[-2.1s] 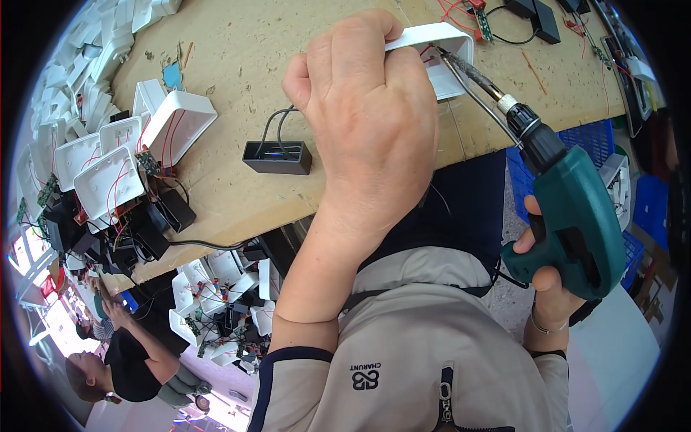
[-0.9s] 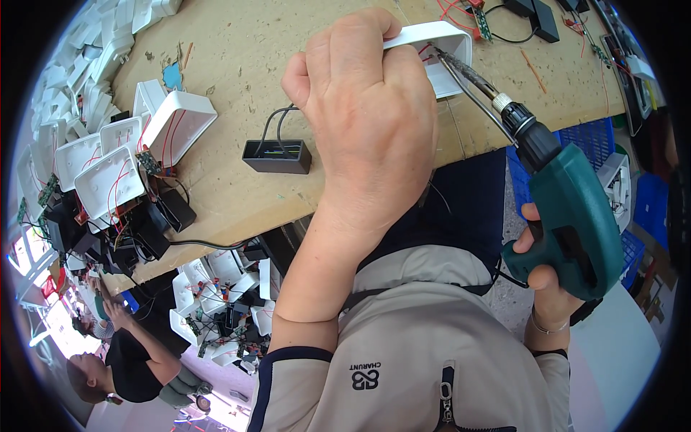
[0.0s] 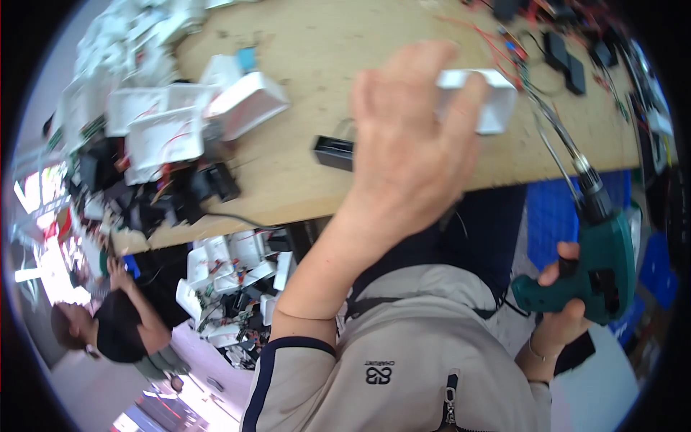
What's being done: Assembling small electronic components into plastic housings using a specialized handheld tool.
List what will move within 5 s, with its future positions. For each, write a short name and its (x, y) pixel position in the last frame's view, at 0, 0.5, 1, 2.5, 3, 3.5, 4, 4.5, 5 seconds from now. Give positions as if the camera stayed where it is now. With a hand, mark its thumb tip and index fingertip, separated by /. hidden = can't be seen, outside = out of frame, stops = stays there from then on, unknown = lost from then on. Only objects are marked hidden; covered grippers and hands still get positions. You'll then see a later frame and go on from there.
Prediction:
green soldering gun: (602, 251) (613, 249) (611, 229) (618, 224) (617, 235) (622, 241) (620, 219) (582, 137) (559, 121)
white plastic housing: (466, 102) (348, 51) (31, 173) hidden hidden hidden hidden hidden hidden
white plastic housing: hidden outside outside (462, 55) (462, 100) (462, 100) (462, 100) (454, 104) (451, 104)
black battery with wired circuit board: (555, 50) (555, 50) (555, 50) (555, 50) (555, 50) (542, 22) (340, 52) (334, 54) (361, 131)
left hand: (461, 132)/(470, 84) (353, 129)/(265, 33) (34, 171)/(36, 165) (404, 32)/(419, 17) (472, 45)/(499, 27) outside (375, 121)/(353, 111) (395, 128)/(412, 60) (392, 199)/(392, 186)
right hand: (578, 312)/(589, 237) (596, 304)/(598, 234) (600, 280)/(595, 218) (613, 280)/(607, 215) (612, 289)/(608, 223) (615, 289)/(611, 228) (618, 276)/(603, 206) (612, 198)/(558, 119) (599, 171)/(534, 105)

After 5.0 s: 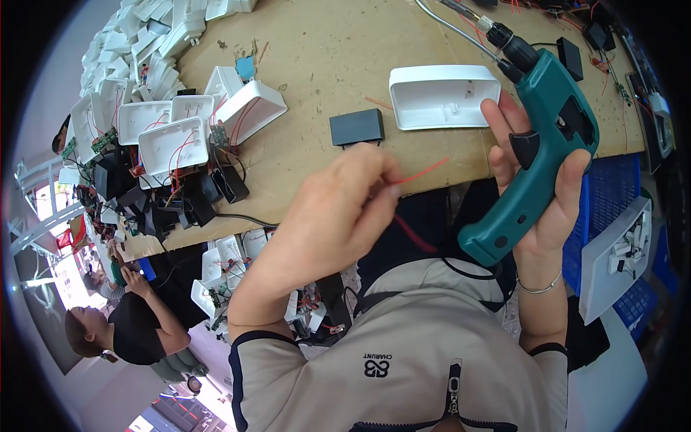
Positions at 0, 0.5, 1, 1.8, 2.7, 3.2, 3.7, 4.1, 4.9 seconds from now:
green soldering gun: (552, 106) (549, 103) (549, 102) (581, 255) (561, 229) (560, 222) (566, 222) stops
white plastic housing: (445, 97) (443, 97) (444, 95) (456, 94) stops
left hand: (390, 191)/(389, 179) (449, 151)/(460, 141) (469, 153)/(474, 143) (452, 100)/(447, 94) (450, 98)/(449, 93) (453, 101)/(445, 96) (454, 104)/(444, 98) (456, 103)/(445, 98) (450, 99)/(449, 93)
right hand: (596, 154)/(526, 92) (594, 147)/(523, 92) (595, 144)/(524, 91) (558, 313)/(557, 237) (533, 292)/(537, 217) (535, 281)/(536, 218) (536, 282)/(545, 224) (534, 287)/(551, 211) (539, 286)/(556, 208)

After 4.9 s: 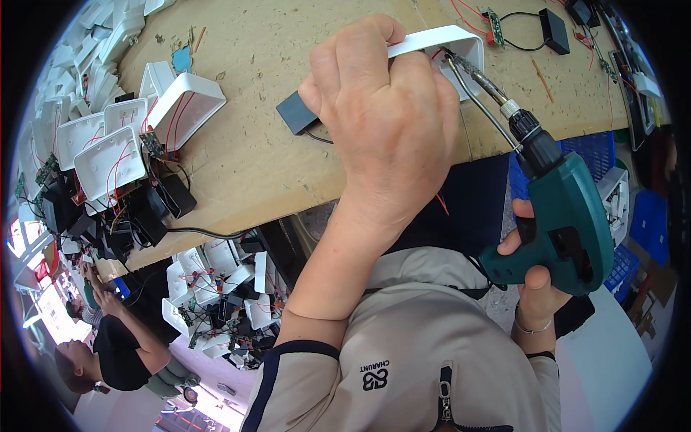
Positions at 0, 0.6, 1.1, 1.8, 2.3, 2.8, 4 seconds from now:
green soldering gun: (563, 206) (563, 209) (578, 236) (600, 259) (601, 257) (591, 255) hidden
white plastic housing: (434, 64) (435, 64) (434, 63) (416, 74) (416, 74) (416, 74) (439, 65)
left hand: (421, 71)/(419, 64) (428, 79)/(428, 71) (428, 79)/(428, 71) (427, 197)/(434, 193) (440, 145)/(458, 132) (438, 108)/(443, 103) (433, 87)/(431, 81)
right hand: (537, 284)/(546, 190) (536, 286)/(546, 194) (547, 310)/(549, 211) (574, 328)/(584, 229) (575, 327)/(588, 226) (567, 320)/(570, 227) unknown

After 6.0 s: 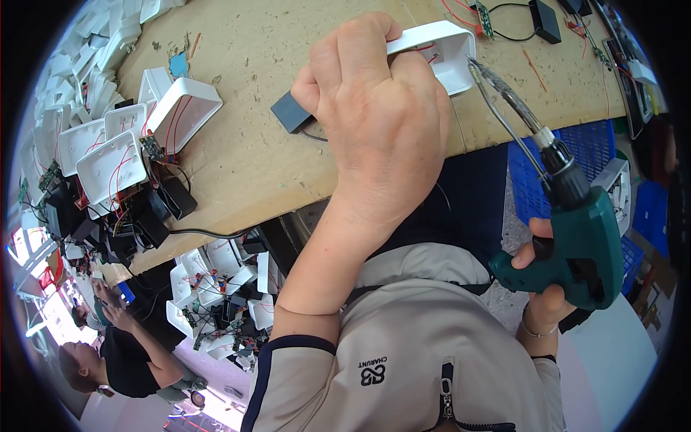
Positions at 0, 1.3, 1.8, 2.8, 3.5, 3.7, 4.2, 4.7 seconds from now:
green soldering gun: (583, 231) (608, 192) (605, 188) (612, 194) (611, 210) stops
black battery with wired circuit board: (290, 111) (51, 233) hidden hidden hidden hidden hidden hidden
white plastic housing: hidden hidden hidden outside (429, 42) (429, 36) (450, 56) (447, 56)
right hand: (555, 302)/(558, 209) (593, 245)/(578, 179) (593, 243)/(584, 177) (604, 251)/(597, 181) (600, 268)/(598, 193) (599, 267)/(597, 194) (601, 264)/(595, 193) (604, 263)/(599, 195)

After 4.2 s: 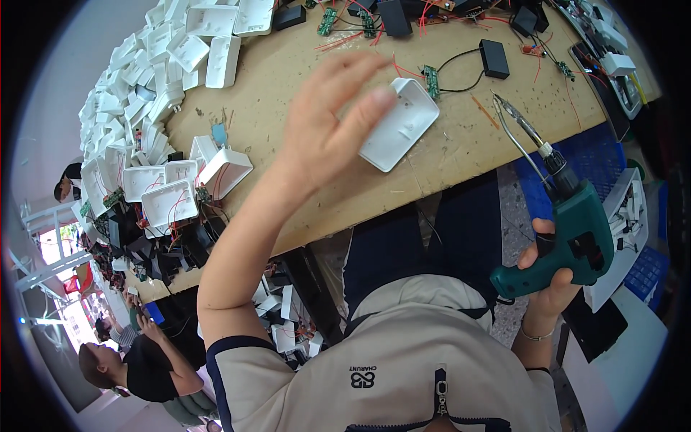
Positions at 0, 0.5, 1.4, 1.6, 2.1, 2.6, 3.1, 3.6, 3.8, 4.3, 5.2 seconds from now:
green soldering gun: (578, 221) (581, 223) (557, 138) (512, 103) (493, 118) (494, 122) (495, 123) (589, 215) (577, 257) (546, 234) (526, 205)
black battery with wired circuit board: (494, 58) (494, 59) (340, 101) (339, 99) (324, 125) (257, 191) (285, 160) (297, 159) stops
left hand: (392, 100)/(387, 63) (388, 69)/(388, 63) (353, 224)/(369, 210) (359, 215)/(364, 202) (248, 171)/(242, 164) (241, 190)/(236, 182) (395, 176)/(402, 157) (397, 150)/(398, 147) (401, 131)/(398, 124) unknown
right hand: (567, 276)/(565, 209) (572, 275)/(570, 211) (587, 191)/(532, 126) (552, 136)/(482, 95) (528, 157)/(476, 104) (527, 170)/(479, 110) (530, 169)/(476, 110) (580, 292)/(555, 198) (560, 318)/(558, 237) (526, 293)/(530, 223) (507, 266)/(518, 204)

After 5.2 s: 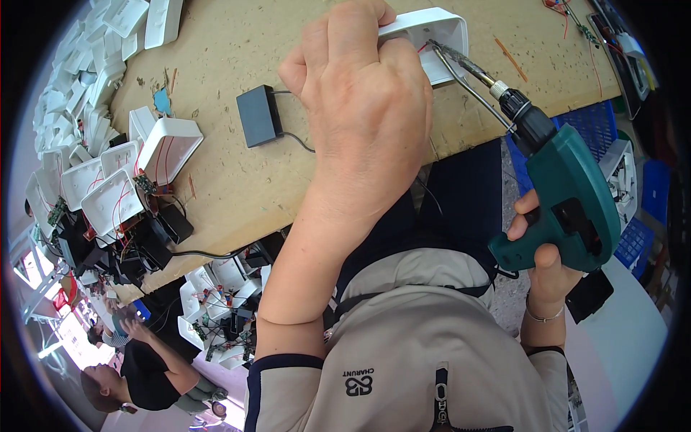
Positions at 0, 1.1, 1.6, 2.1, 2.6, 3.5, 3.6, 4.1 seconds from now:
green soldering gun: (566, 181) (567, 181) (569, 187) (568, 186) (580, 211) (598, 233) (599, 231) (604, 223)
right hand: (550, 260)/(547, 175) (547, 265)/(555, 174) (548, 271)/(559, 177) (545, 269)/(558, 176) (554, 293)/(565, 191) (578, 309)/(578, 208) (580, 306)/(580, 206) (586, 299)/(583, 201)

